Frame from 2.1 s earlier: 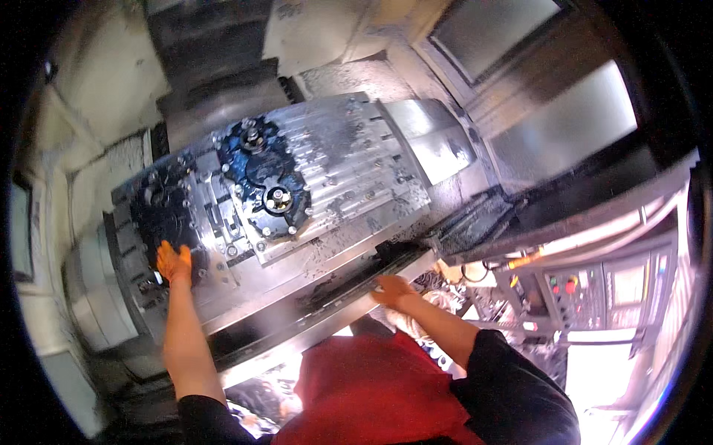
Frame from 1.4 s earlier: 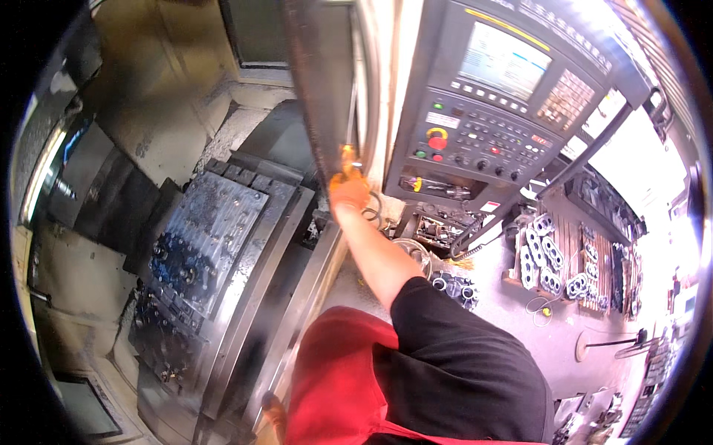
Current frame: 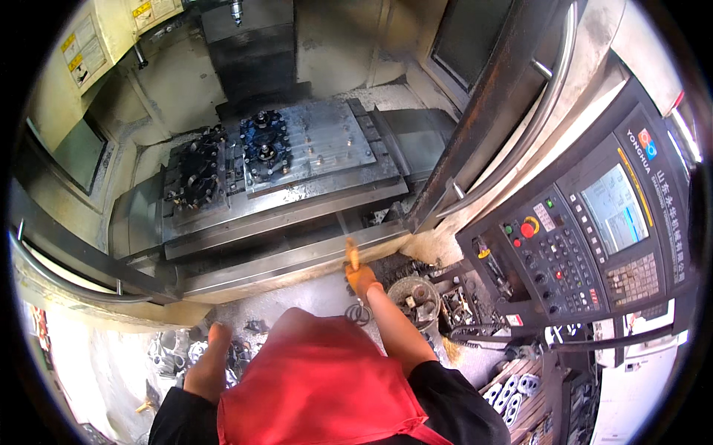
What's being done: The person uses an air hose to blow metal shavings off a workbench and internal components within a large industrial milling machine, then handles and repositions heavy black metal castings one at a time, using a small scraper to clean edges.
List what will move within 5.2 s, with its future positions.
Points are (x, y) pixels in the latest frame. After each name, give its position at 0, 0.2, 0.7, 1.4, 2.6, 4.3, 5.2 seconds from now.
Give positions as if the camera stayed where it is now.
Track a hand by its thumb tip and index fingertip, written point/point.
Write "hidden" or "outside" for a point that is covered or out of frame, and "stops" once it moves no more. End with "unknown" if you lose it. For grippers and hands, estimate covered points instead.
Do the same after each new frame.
yellow air blow gun with long metal nozzle and coiled hose: (353, 256) (345, 245) (340, 255) (339, 254) (319, 163) (322, 156) (316, 224)
left hand: (225, 329)/(221, 330) (222, 400)/(218, 405) (233, 374)/(233, 378) (233, 365)/(234, 365) (237, 385)/(242, 387) (221, 367)/(226, 368) (211, 326)/(212, 325)
right hand: (344, 265)/(345, 269) (336, 257)/(341, 263) (333, 267)/(339, 267) (323, 271)/(333, 272) (309, 171)/(318, 182) (308, 174)/(317, 176) (311, 235)/(318, 245)

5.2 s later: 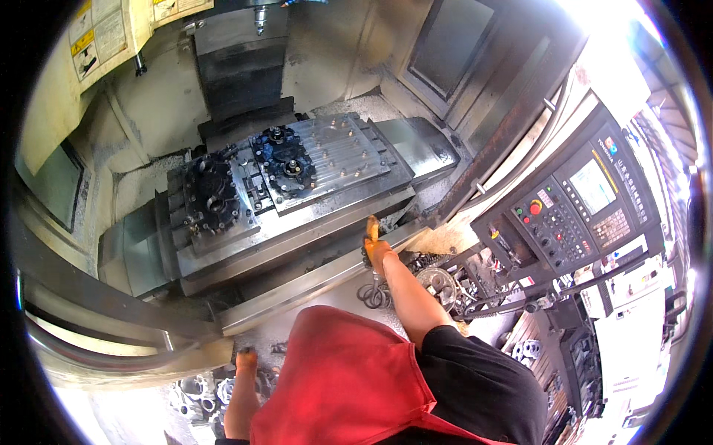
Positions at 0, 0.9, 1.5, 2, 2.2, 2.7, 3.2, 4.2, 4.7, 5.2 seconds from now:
yellow air blow gun with long metal nozzle and coiled hose: (372, 229) (407, 234) (373, 187) (378, 179) (378, 177) (376, 176) (377, 174) (402, 228) (397, 228) (393, 201)
left hand: (258, 350)/(257, 349) (348, 179)/(334, 168) (350, 174)/(342, 160) (350, 170)/(344, 158) (350, 173)/(346, 162) (349, 169)/(346, 161) (351, 174)/(348, 165) (296, 213)/(293, 207) (294, 243)/(289, 237) (351, 167)/(343, 155)
right hand: (370, 240)/(374, 248) (399, 245)/(399, 249) (367, 192)/(372, 202) (373, 185)/(381, 193) (373, 183)/(380, 191) (371, 182)/(380, 192) (372, 181)/(383, 194) (396, 241)/(396, 249) (389, 243)/(390, 251) (389, 210)/(392, 219)

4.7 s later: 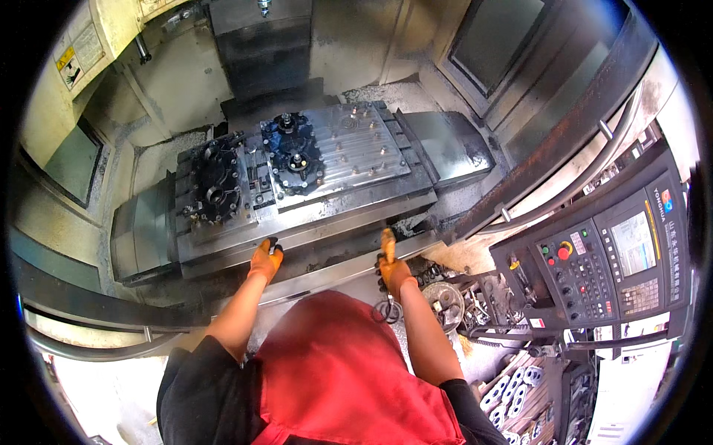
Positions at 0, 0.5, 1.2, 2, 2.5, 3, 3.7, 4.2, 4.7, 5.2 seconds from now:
yellow air blow gun with long metal nozzle and coiled hose: (388, 244) (385, 213) (368, 189) (377, 191) (377, 193) (379, 191) (366, 200) (382, 209) (395, 192) (399, 142)
left hand: (276, 249)/(273, 241) (348, 166)/(341, 152) (347, 163)/(346, 155) (351, 166)/(345, 155) (352, 171)/(345, 161) (347, 168)/(343, 157) (321, 149)/(324, 145) (349, 165)/(344, 154) (349, 169)/(342, 160) (348, 174)/(342, 163)
right hand: (376, 260)/(378, 267) (378, 225)/(382, 234) (360, 194)/(366, 205) (368, 197)/(374, 208) (368, 201)/(376, 218) (372, 199)/(381, 215) (361, 208)/(367, 216) (374, 216)/(378, 224) (387, 201)/(389, 208) (393, 149)/(402, 160)

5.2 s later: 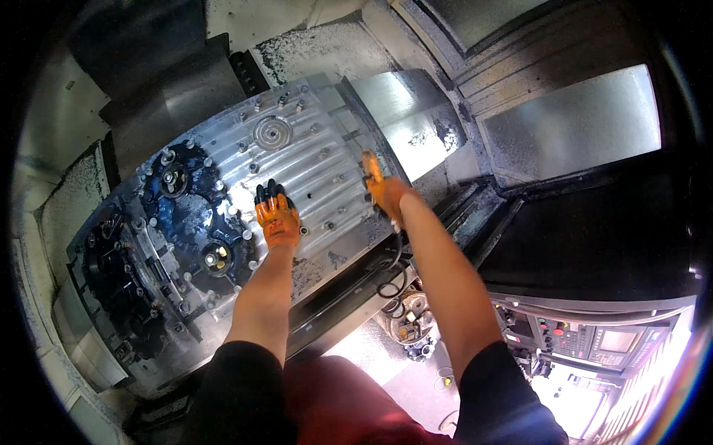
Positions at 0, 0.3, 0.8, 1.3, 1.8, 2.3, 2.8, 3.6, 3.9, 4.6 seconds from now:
yellow air blow gun with long metal nozzle and coiled hose: (372, 168) (404, 134) (324, 205) (333, 207) (330, 192) (339, 186) (340, 167) (325, 150) (330, 142) (334, 135)
left hand: (292, 212)/(279, 194) (293, 211)/(280, 194) (292, 211)/(282, 193) (289, 143)/(271, 118) (287, 144)/(272, 121) (287, 136)/(274, 121) (286, 137)/(269, 120) (283, 135)/(277, 127) (285, 138)/(279, 128) (290, 137)/(282, 126)
right hand: (364, 187)/(377, 195) (388, 164)/(400, 172) (320, 224)/(329, 228) (330, 230)/(339, 232) (330, 213)/(342, 218) (342, 206)/(356, 211) (354, 191)/(367, 193) (346, 175)/(356, 176) (343, 171)/(358, 171) (350, 161)/(370, 157)

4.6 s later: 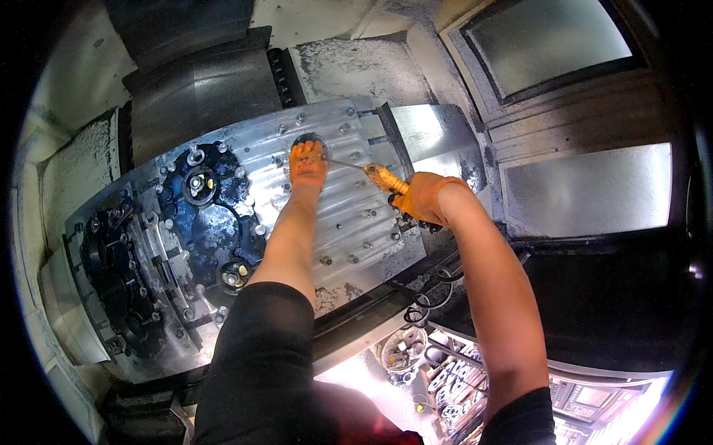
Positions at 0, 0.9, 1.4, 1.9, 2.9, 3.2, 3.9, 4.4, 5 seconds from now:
yellow air blow gun with long metal nozzle and coiled hose: (383, 178) (383, 187) (381, 183) (382, 194) (381, 298) (407, 400) (418, 375) (393, 358) (362, 272)
left hand: (325, 159)/(319, 146) (326, 158)/(322, 149) (328, 159)/(323, 147) (327, 160)/(323, 147) (207, 305)/(209, 294) (200, 356)/(210, 344) (261, 356)/(259, 345) (228, 398)/(227, 393) (225, 412)/(224, 403)
right hand: (397, 210)/(412, 207) (386, 215)/(410, 218) (391, 212)/(415, 207) (386, 224)/(410, 224) (381, 319)/(386, 317) (408, 415)/(404, 406) (407, 393)/(404, 383) (376, 372)/(374, 369) (351, 289)/(358, 287)

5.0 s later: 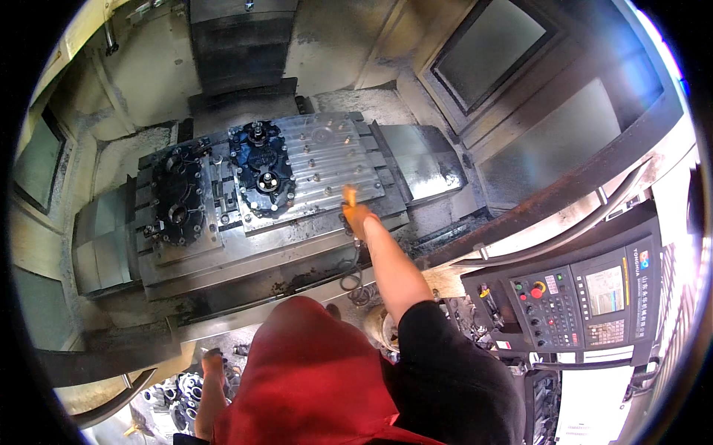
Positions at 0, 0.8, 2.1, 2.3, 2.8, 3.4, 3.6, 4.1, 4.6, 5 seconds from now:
yellow air blow gun with long metal nozzle and coiled hose: (350, 197) (353, 161) (365, 262) (373, 246) (382, 229) (412, 250) (400, 243) (376, 229) (363, 197) (379, 222)
left hand: (218, 356)/(219, 349) (249, 388)/(249, 381) (232, 398)/(234, 394) (247, 409)/(246, 406) (245, 351)/(244, 348) (269, 212)/(257, 199) (262, 219)/(251, 205) (257, 236)/(247, 220) (267, 221)/(264, 203) (272, 206)/(259, 194)
right hand: (342, 207)/(349, 215) (343, 172)/(347, 182) (359, 273)/(361, 279) (368, 255)/(368, 262) (378, 248)/(375, 244) (395, 259)/(397, 256) (385, 246)/(382, 254) (366, 227)/(365, 243) (364, 205)/(362, 202) (382, 233)/(381, 235)

